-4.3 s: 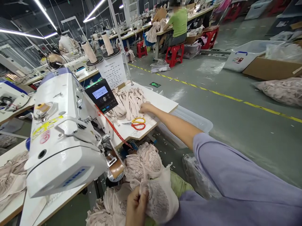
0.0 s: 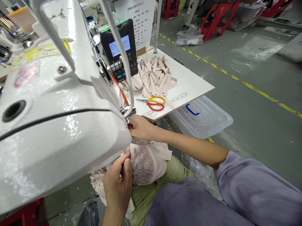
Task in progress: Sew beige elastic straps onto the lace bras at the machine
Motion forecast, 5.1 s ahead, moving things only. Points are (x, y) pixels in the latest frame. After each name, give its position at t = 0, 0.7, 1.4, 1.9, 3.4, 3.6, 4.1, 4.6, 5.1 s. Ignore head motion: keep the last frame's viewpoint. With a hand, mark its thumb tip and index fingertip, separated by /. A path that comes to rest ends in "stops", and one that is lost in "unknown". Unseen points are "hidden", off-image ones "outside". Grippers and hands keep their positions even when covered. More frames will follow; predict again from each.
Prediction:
beige lace bra: (147, 163) (150, 157) (151, 156) (151, 155) (143, 162) (143, 161) (165, 172) (155, 177) (141, 189)
beige elastic strap: hidden hidden hidden hidden hidden hidden (140, 151) (125, 188) (80, 200)
left hand: (126, 160)/(129, 154) (142, 161)/(130, 149) (141, 159)/(134, 145) (141, 157)/(134, 143) unknown
right hand: (124, 130)/(125, 129) (127, 131)/(128, 131) (127, 128)/(126, 128) (127, 128)/(124, 127) (130, 146)/(132, 136) (131, 147)/(132, 137) (145, 157)/(144, 154) (166, 166)/(165, 172) (156, 188)/(157, 182)

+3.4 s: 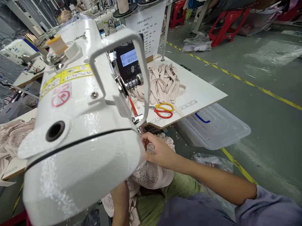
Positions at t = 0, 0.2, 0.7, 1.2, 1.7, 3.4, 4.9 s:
beige lace bra: (152, 173) (151, 172) (176, 187) (166, 191) (149, 202) (150, 186) (138, 186)
beige elastic strap: hidden hidden (148, 161) (134, 200) (89, 208) hidden (148, 183)
right hand: (138, 154)/(140, 144) (139, 155)/(141, 145) (154, 167)/(152, 164) (177, 180)/(176, 186) (166, 203)/(166, 196) (155, 174)/(156, 174) (152, 187)/(150, 187)

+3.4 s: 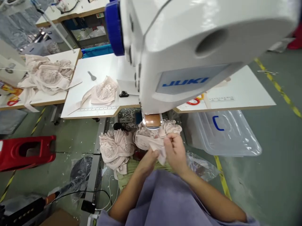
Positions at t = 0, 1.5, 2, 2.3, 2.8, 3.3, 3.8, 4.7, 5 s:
beige lace bra: (155, 144) (149, 138) (153, 141) (155, 139) (155, 136) (159, 137) (158, 134) (154, 128) (149, 125)
beige elastic strap: hidden (157, 140) (164, 146) (167, 145) (168, 141) (170, 142) (172, 138) (167, 118) (162, 117)
right hand: (165, 137)/(164, 139) (161, 143)/(159, 142) (165, 148)/(164, 151) (166, 148)/(166, 151) (173, 144)/(168, 141) (173, 146)/(169, 141) (169, 142)/(165, 143) (167, 125)/(165, 126) (165, 119)/(170, 122)

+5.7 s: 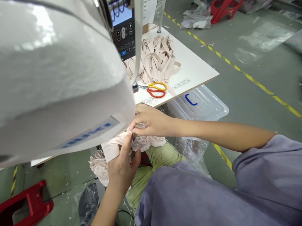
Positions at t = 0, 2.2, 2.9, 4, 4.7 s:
beige lace bra: (125, 142) (140, 137) (134, 140) (141, 150) (136, 147)
left hand: (136, 149)/(129, 134) (134, 145)/(124, 129) (132, 146)/(118, 133) (141, 151)/(144, 162) (135, 151)/(138, 160)

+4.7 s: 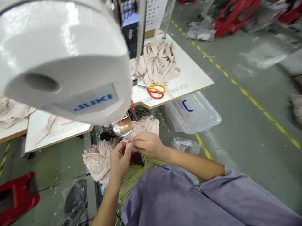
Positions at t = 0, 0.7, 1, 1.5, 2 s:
beige lace bra: (130, 139) (128, 143) (130, 144) (128, 147) (125, 146)
red and yellow scissors: (153, 90) (165, 116) (153, 149) (159, 151) (143, 152)
left hand: (129, 143)/(131, 152) (122, 144)/(124, 148) (125, 143)/(128, 150) (120, 147)/(121, 156) (120, 145)/(123, 151)
right hand: (134, 146)/(131, 147) (162, 118)/(160, 113) (154, 154)/(149, 145) (157, 155)/(152, 146) (143, 155)/(139, 146)

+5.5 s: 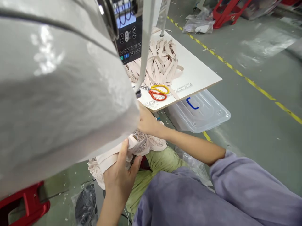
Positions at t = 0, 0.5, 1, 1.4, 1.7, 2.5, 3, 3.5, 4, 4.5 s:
beige lace bra: (132, 146) (134, 146) (135, 143) (131, 145) (142, 155) (146, 170) (168, 199) (153, 140) (138, 148) (133, 152)
beige elastic strap: hidden hidden hidden hidden (140, 130) (138, 169) (165, 183) (178, 115) hidden hidden
left hand: (137, 157)/(125, 140) (137, 156)/(125, 139) (140, 153)/(129, 137) (143, 155)/(114, 140) (166, 176)/(141, 153) (145, 189)/(154, 203) unknown
right hand: (125, 118)/(123, 115) (131, 116)/(130, 115) (135, 117)/(133, 116) (137, 128)/(135, 124) (149, 144)/(148, 144) (160, 184)/(158, 183) (178, 206)/(165, 194) (200, 119)/(209, 124) (130, 147)/(130, 145) (130, 165)/(127, 158)

